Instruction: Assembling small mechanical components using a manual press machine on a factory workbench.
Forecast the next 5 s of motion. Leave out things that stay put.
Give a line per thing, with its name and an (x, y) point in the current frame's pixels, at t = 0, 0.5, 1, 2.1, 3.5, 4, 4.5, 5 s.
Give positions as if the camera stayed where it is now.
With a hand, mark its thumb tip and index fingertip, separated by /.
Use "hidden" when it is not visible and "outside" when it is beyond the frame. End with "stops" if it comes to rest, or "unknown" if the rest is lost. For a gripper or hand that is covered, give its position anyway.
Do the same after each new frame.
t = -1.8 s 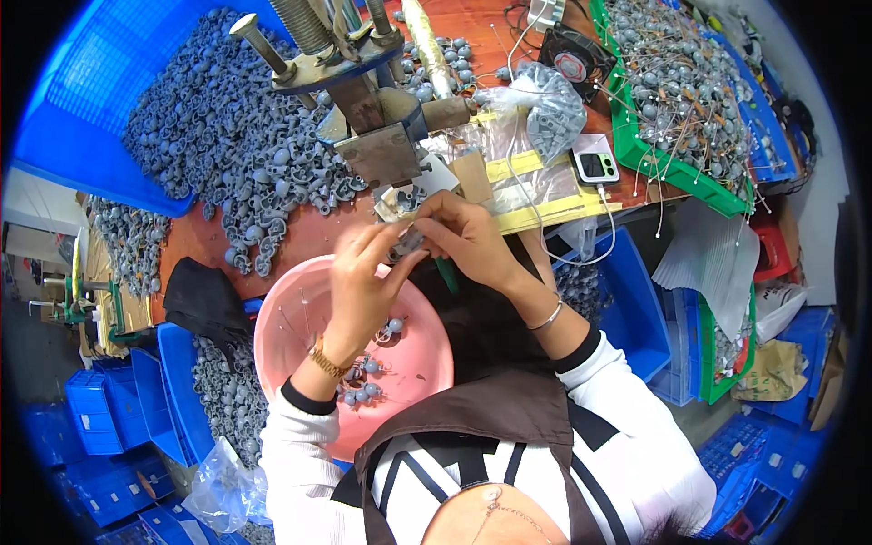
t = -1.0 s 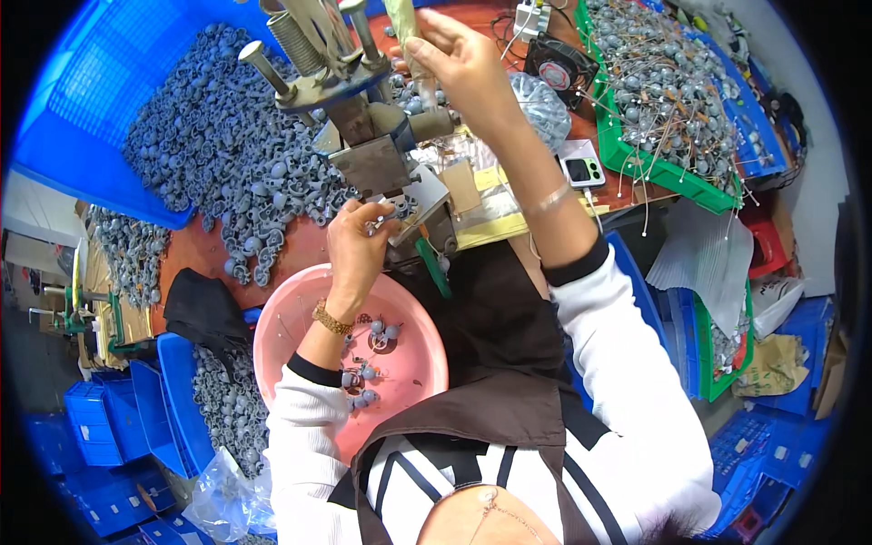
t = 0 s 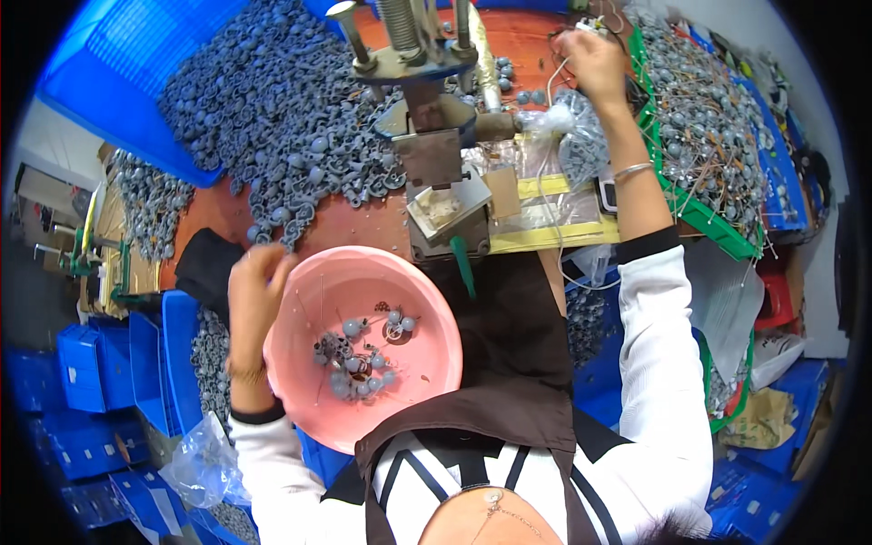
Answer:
gray ball with wire leads: (538, 97) (539, 136) (514, 121) (556, 103) (414, 248) (419, 248) (432, 276) (429, 293)
gray plastic half shell: hidden (301, 219) hidden (441, 203) stops
gray plastic socket cap: hidden hidden hidden hidden (384, 228) (397, 242) (403, 266) (418, 282)
left hand: (297, 269)/(287, 261) (314, 228)/(308, 214) (452, 221)/(448, 201) (334, 194)/(328, 181) (383, 233)/(384, 199) (395, 240)/(401, 204) (382, 251)/(402, 224) (401, 274)/(412, 234)
right hand: (556, 43)/(557, 46) (596, 58)/(580, 61) (546, 76)/(538, 70) (606, 64)/(578, 55) (419, 253)/(424, 277) (427, 252)/(431, 274) (438, 283)/(460, 295) (428, 302)/(444, 312)

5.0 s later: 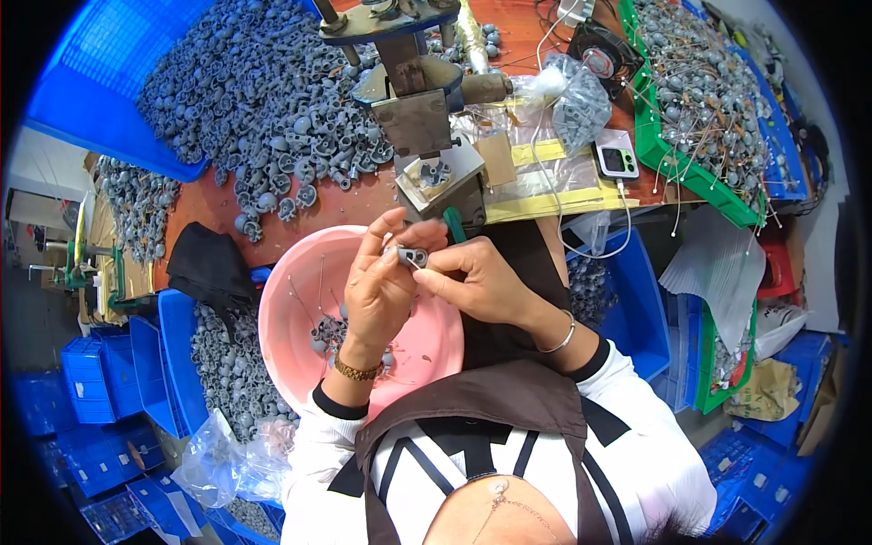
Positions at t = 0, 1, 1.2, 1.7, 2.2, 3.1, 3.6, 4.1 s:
tape-wrapped press lever: (471, 37) (471, 37) (471, 37) (473, 15) (471, 26) stops
gray ball with wire leads: (425, 268) (433, 204) (434, 183) (439, 178) (428, 184) hidden hidden hidden
gray plastic socket cap: (413, 258) (430, 204) (430, 176) (439, 169) (427, 178) hidden hidden hidden
gray plastic half shell: hidden hidden hidden hidden hidden (290, 200) (402, 180) (436, 172)
gray ball with wire leads: hidden hidden hidden hidden hidden (527, 110) (557, 70) (588, 77)
left hand: (395, 250)/(404, 207) (434, 219)/(425, 202) (423, 185)/(416, 173) (432, 184)/(429, 169) (418, 207)/(412, 214) (296, 208)/(291, 195) (404, 195)/(403, 173) (443, 184)/(432, 168)
right hand: (425, 278)/(443, 288) (439, 208)/(436, 195) (444, 192)/(448, 167) outside (553, 65)/(573, 57) (539, 108)/(547, 108) (563, 70)/(571, 75) (648, 47)/(626, 35)

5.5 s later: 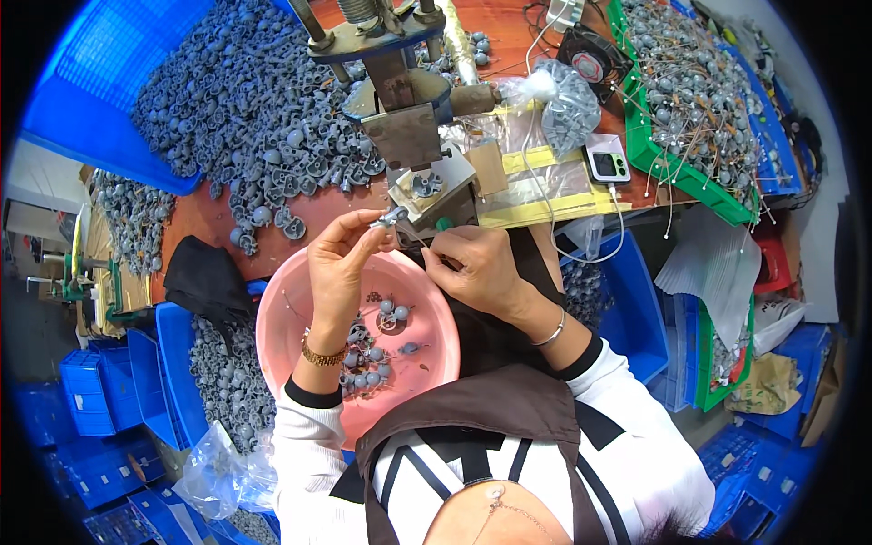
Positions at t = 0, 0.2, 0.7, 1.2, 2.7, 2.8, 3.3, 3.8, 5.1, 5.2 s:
gray plastic half shell: (426, 185) (426, 185) (426, 185) (426, 185) (416, 189) (430, 222) hidden hidden hidden hidden
gray ball with wire leads: (417, 240) (416, 244) (420, 241) (429, 217) (414, 192) (428, 225) hidden hidden hidden hidden
gray plastic socket cap: (392, 217) (395, 223) (422, 238) (429, 216) (415, 186) (428, 219) hidden hidden hidden hidden
gray plastic half shell: hidden hidden hidden hidden hidden hidden hidden (301, 217) (425, 185) (425, 185)
left hand: (379, 228)/(380, 213) (388, 236)/(385, 216) (413, 255)/(416, 236) (396, 230)/(386, 198) (407, 213)/(404, 224) (424, 242)/(433, 253) (297, 334)/(295, 328) (311, 219)/(300, 206) (395, 223)/(389, 189) (347, 220)/(339, 192)
right hand: (432, 251)/(447, 257) (430, 259)/(446, 262) (430, 239)/(433, 254) (441, 200)/(443, 200) (526, 62)/(536, 43) (523, 43)/(523, 41) (508, 108)/(518, 110) (543, 35)/(534, 44) (536, 193)/(550, 186) (544, 193)/(551, 187)

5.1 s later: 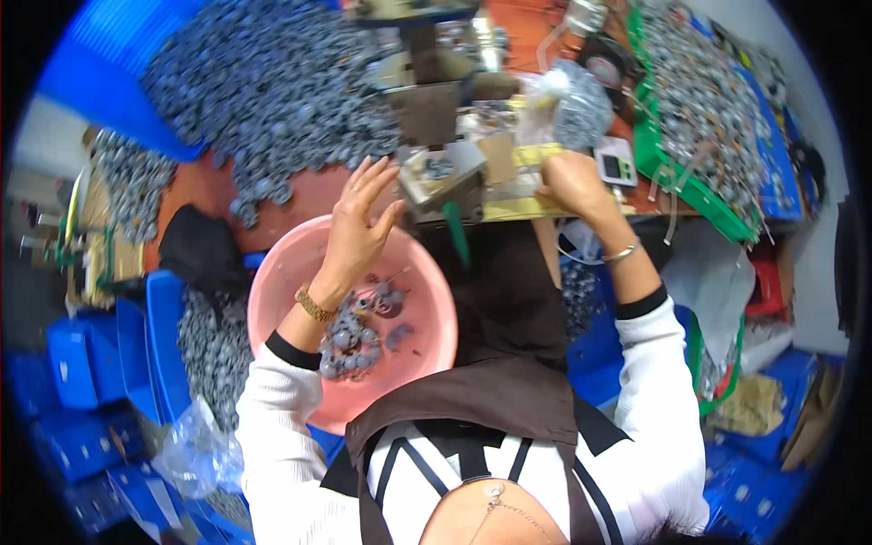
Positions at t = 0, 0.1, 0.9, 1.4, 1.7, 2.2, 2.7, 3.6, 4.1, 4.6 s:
pink plastic basin: (352, 323) (352, 323) (352, 323) (352, 323) (352, 323) (352, 323) (352, 323) (376, 328) (367, 317) (367, 317)
gray ball with wire leads: hidden hidden (523, 243) (492, 259) (439, 242) (408, 246) (407, 257) (465, 280) (400, 300) (424, 283)
gray plastic socket cap: hidden hidden hidden hidden (358, 191) (392, 223) (405, 255) (462, 276) (399, 299) (423, 282)
left hand: (402, 204)/(399, 170) (353, 198)/(348, 169) (296, 163)/(277, 148) (316, 135)/(316, 128) (352, 205)/(354, 190) (382, 241)/(382, 225) (402, 285)/(404, 267) (280, 326)/(264, 302) (389, 297)/(395, 285) (305, 301)/(305, 288)
right hand: (542, 189)/(556, 184) (550, 189)/(557, 185) (564, 179)/(557, 189) (520, 218)/(507, 213) (452, 251)/(449, 267) (412, 254)/(415, 281) (416, 261)/(414, 247) (466, 285)/(474, 280) (401, 313)/(398, 301) (425, 293)/(411, 273)

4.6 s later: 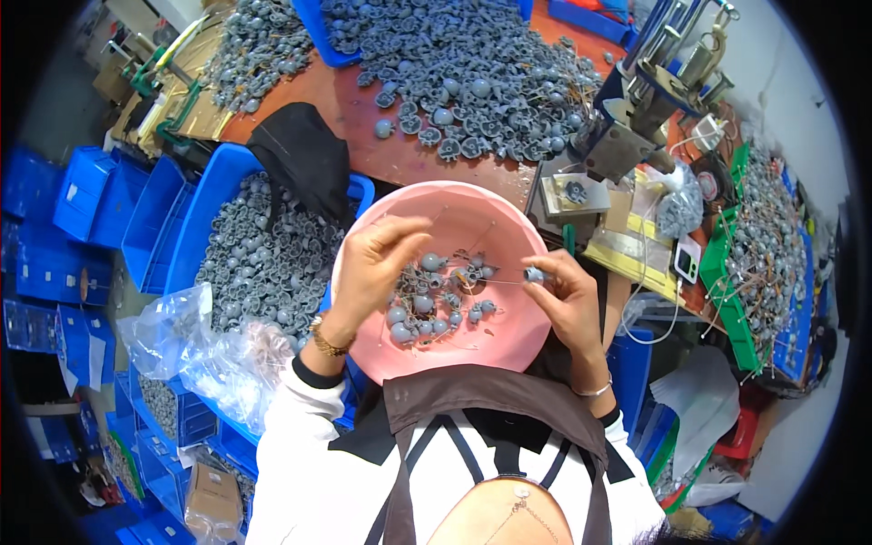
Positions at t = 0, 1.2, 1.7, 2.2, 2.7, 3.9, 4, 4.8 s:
black fabric pouch: (302, 157) (264, 197) (288, 257) (315, 236) stops
gray ball with wire leads: (534, 275) (539, 283) (527, 284) (539, 269) (568, 222) (571, 195) (569, 195) (552, 220)
gray plastic half shell: (575, 192) (575, 192) (575, 192) (575, 192) (575, 192) (575, 192) (575, 192) (562, 218)
gray plastic socket cap: (534, 274) (539, 282) (527, 283) (539, 268) (566, 221) (573, 192) (571, 192) (553, 217)
left hand: (424, 238)/(429, 227) (212, 171)/(217, 190) (248, 237)/(253, 256) (524, 269)/(538, 224) (551, 209)/(566, 190) (562, 200)/(564, 187) (560, 201)/(564, 189) (542, 227)/(528, 234)
right hand: (530, 284)/(528, 262) (533, 292)/(533, 277) (519, 296)/(519, 277) (530, 278)/(535, 256) (569, 231)/(570, 207) (582, 213)/(591, 200) (593, 209)/(600, 199) (765, 197)/(762, 191)

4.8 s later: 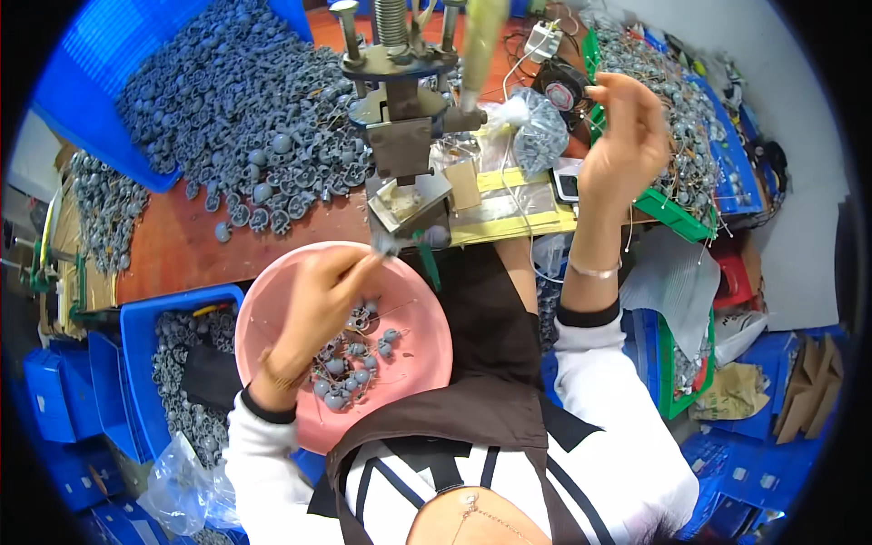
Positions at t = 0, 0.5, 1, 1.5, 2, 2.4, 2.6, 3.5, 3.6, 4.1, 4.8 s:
pink plastic basin: (343, 347) (343, 347) (343, 347) (343, 347) (343, 347) (340, 345) (320, 344) (145, 261) stops
gray ball with wire leads: hidden hidden (501, 178) (517, 221) (515, 240) (514, 300) (488, 270) (389, 317) (375, 299) hidden hidden
gray plastic half shell: hidden hidden (259, 220) (357, 219) (407, 194) stops
left hand: (377, 262)/(372, 273) (259, 223)/(250, 216) (268, 217)/(259, 209) (371, 233)/(366, 208) (415, 208)/(405, 182) (267, 343)/(265, 334) (227, 366)/(230, 360) (152, 324)/(136, 327) (224, 289)/(206, 273) (211, 178)/(186, 181) (238, 168)/(219, 170)
right hand: (613, 86)/(606, 80) (459, 144)/(472, 125) (506, 143)/(499, 149) (545, 168)/(520, 179) (559, 186)/(542, 178) (552, 227)/(530, 254) (539, 226)/(515, 257) (424, 329)/(418, 329) (405, 316)/(404, 313) (444, 331)/(444, 329) (445, 293)/(443, 294)

